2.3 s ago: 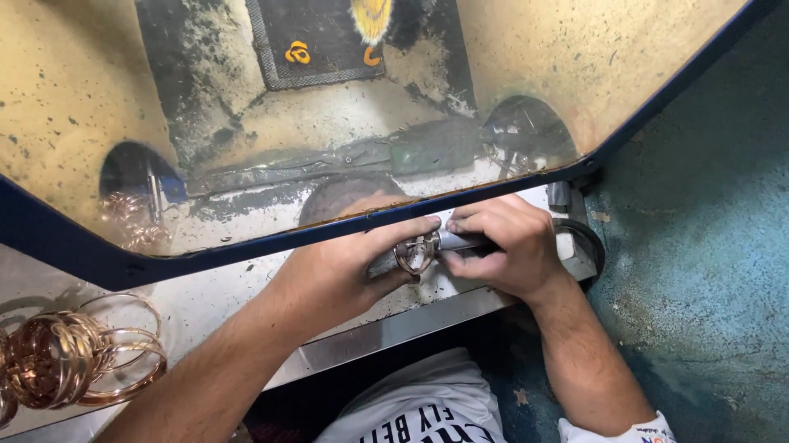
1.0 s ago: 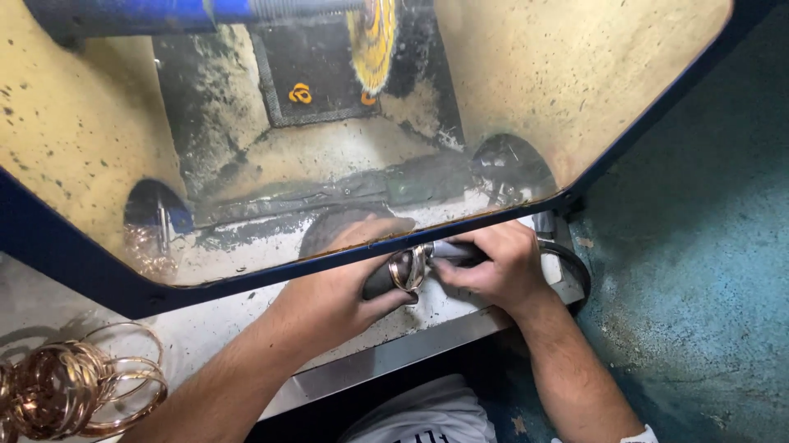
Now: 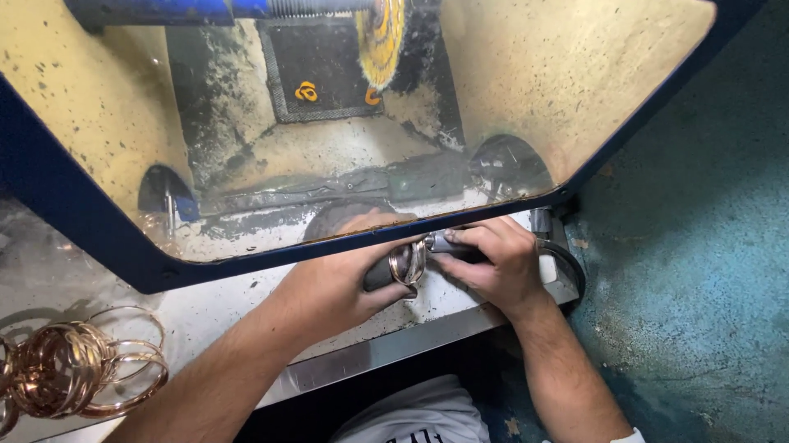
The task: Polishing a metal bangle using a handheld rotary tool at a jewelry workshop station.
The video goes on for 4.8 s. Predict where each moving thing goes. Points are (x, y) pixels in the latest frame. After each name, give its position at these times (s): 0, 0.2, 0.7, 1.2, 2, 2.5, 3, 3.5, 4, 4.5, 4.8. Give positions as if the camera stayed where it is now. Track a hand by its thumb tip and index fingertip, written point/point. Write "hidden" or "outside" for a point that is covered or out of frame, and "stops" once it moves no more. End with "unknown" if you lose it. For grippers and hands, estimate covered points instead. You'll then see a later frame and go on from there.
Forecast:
grey corded rotary handpiece: (461, 245) (462, 248) (460, 255) (462, 249) (458, 258) (461, 259) (461, 263) (461, 269) (461, 263) (505, 241) (483, 249)
left hand: (415, 285)/(426, 236) (414, 291)/(429, 236) (417, 293)/(427, 248) (414, 297)/(429, 251) (412, 294)/(424, 248) (406, 297)/(427, 255) (403, 292)/(430, 257) (402, 289)/(429, 255) (408, 293)/(430, 257) (410, 287)/(417, 230) (418, 296)/(419, 226)
right hand: (434, 253)/(452, 237) (438, 257)/(457, 240) (441, 261)/(448, 243) (438, 257)/(451, 236) (433, 267)/(450, 248) (441, 266)/(449, 248) (437, 270)/(447, 251) (434, 278)/(445, 256) (432, 272)/(449, 250) (486, 252)/(515, 229) (470, 258)/(484, 223)

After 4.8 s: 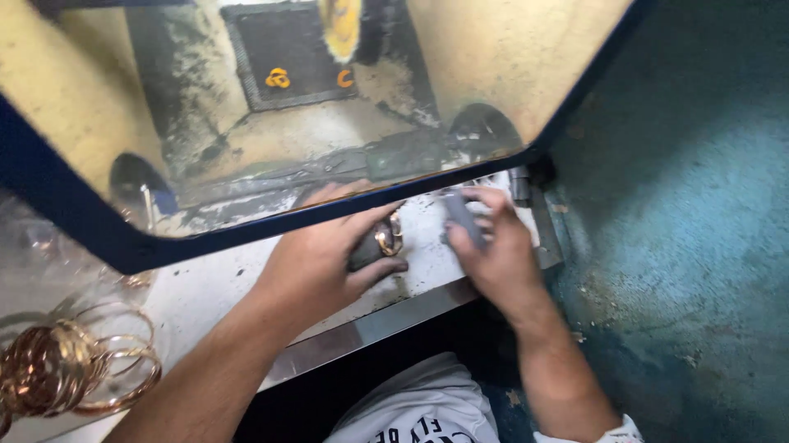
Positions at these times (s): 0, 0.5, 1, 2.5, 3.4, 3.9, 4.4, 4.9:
grey corded rotary handpiece: (465, 220) (439, 213) (440, 215) (444, 239) (445, 226) (450, 227) (447, 221) (445, 237)
left hand: (404, 269)/(399, 201) (402, 244)/(388, 182) (405, 244)/(387, 180) (396, 263)/(413, 225) (394, 254)/(413, 227) (393, 263)/(412, 227) (394, 265)/(412, 227) (391, 272)/(412, 227)
right hand: (453, 230)/(464, 195) (427, 216)/(443, 194) (429, 221)/(445, 199) (423, 252)/(431, 230) (427, 233)/(436, 216) (424, 234)/(440, 211) (427, 230)/(435, 207) (426, 248)/(430, 229)

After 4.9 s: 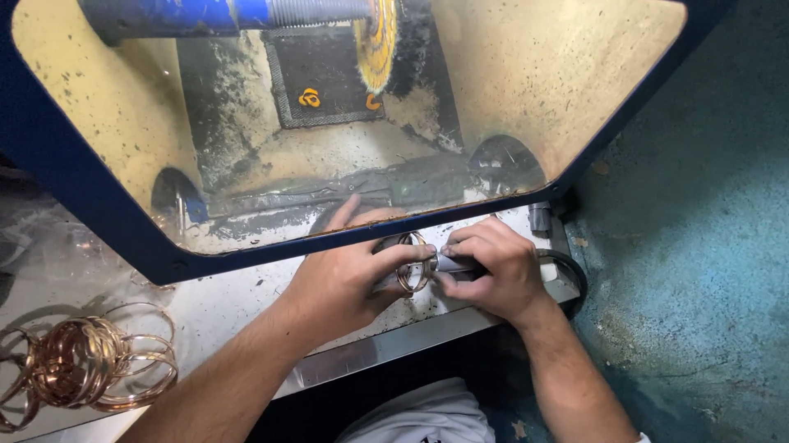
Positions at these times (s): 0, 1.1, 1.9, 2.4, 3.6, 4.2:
grey corded rotary handpiece: (461, 262) (462, 252) (465, 250) (464, 259) (462, 255) (505, 239)
left hand: (405, 294)/(429, 253) (418, 304)/(428, 255) (409, 288)/(426, 241) (407, 290)/(437, 253) (410, 293)/(435, 255) (412, 284)/(430, 228)
right hand: (441, 272)/(447, 254) (440, 262)/(447, 237) (445, 255)/(455, 235) (440, 268)/(449, 250) (445, 258)/(449, 243) (494, 244)/(508, 222)

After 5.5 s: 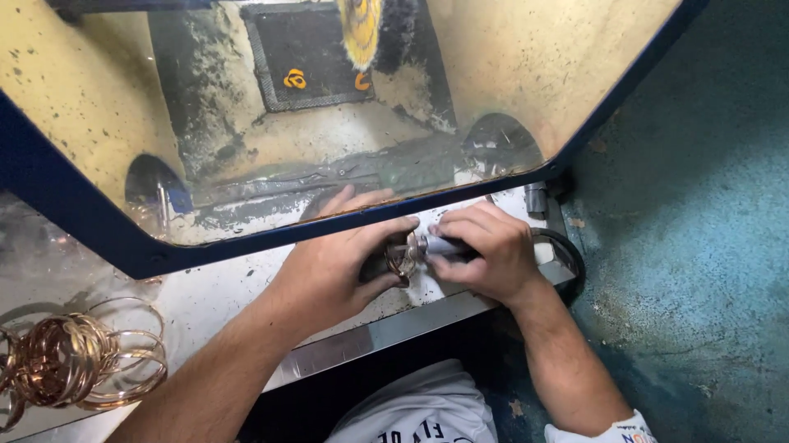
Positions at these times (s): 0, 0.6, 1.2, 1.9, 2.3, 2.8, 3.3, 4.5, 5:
rose-gold metal bangle: (402, 256) (402, 251) (398, 255) (402, 255) (400, 256) (393, 243) (399, 246) (394, 258) (394, 258)
grey corded rotary handpiece: (449, 247) (450, 231) (450, 237) (450, 255) (449, 254) (495, 224) (473, 240) (447, 244) (444, 254)
left hand: (396, 279)/(414, 218) (408, 280)/(417, 228) (405, 281)/(414, 238) (406, 287)/(419, 240) (403, 286)/(419, 242) (384, 266)/(415, 214) (395, 275)/(414, 225) (401, 285)/(410, 243) (392, 281)/(412, 250)
right hand: (424, 251)/(438, 234) (432, 240)/(444, 218) (433, 246)/(440, 224) (432, 262)/(435, 242) (426, 264)/(434, 243) (483, 220)/(499, 200) (447, 240)/(465, 219) (428, 251)/(435, 229) (419, 263)/(433, 242)

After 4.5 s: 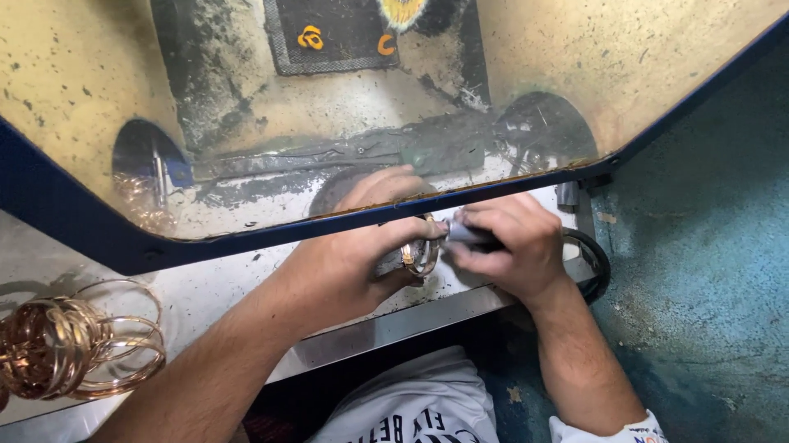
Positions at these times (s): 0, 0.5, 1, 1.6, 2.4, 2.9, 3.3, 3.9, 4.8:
left hand: (425, 279)/(440, 235) (414, 274)/(442, 244) (418, 275)/(440, 238) (426, 272)/(434, 233) (428, 278)/(436, 224) (429, 278)/(439, 241) (420, 270)/(437, 247) (429, 283)/(433, 241) (425, 275)/(440, 207)
right hand: (450, 240)/(460, 217) (441, 254)/(458, 231) (443, 248)/(459, 231) (440, 250)/(460, 231) (451, 238)/(467, 215) (446, 247)/(462, 230) (444, 255)/(460, 234) (443, 256)/(460, 226) (458, 241)/(459, 220)

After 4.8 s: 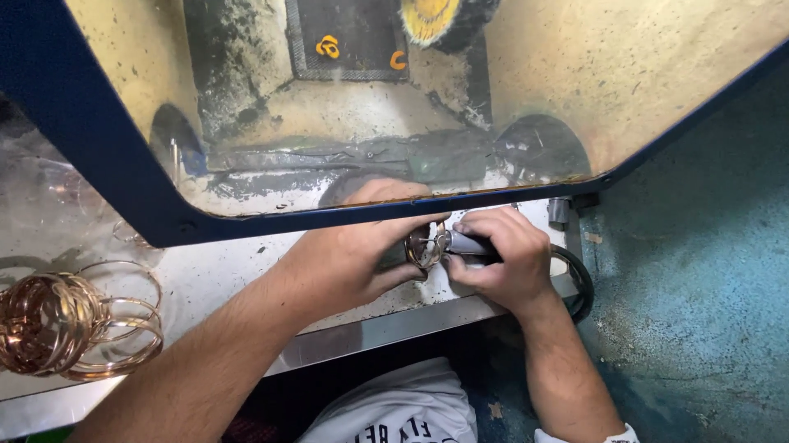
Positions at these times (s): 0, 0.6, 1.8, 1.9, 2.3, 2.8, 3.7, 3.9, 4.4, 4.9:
grey corded rotary handpiece: (472, 246) (469, 245) (472, 245) (470, 244) (476, 241) (514, 223) (469, 246) (469, 245) (470, 245) (476, 242)
left hand: (427, 276)/(446, 212) (423, 275)/(445, 215) (426, 271)/(443, 208) (434, 265)/(444, 210) (426, 267)/(447, 212) (415, 271)/(435, 237) (423, 276)/(448, 230) (424, 277)/(449, 235) (418, 279)/(446, 237) (416, 282)/(441, 242)
right hand: (456, 248)/(460, 228) (451, 249)/(458, 228) (454, 248)/(462, 230) (455, 249)/(459, 227) (460, 247)/(466, 221) (496, 217)/(526, 205) (439, 251)/(456, 231) (440, 252)/(457, 232) (441, 251)/(460, 233) (447, 247)/(467, 229)

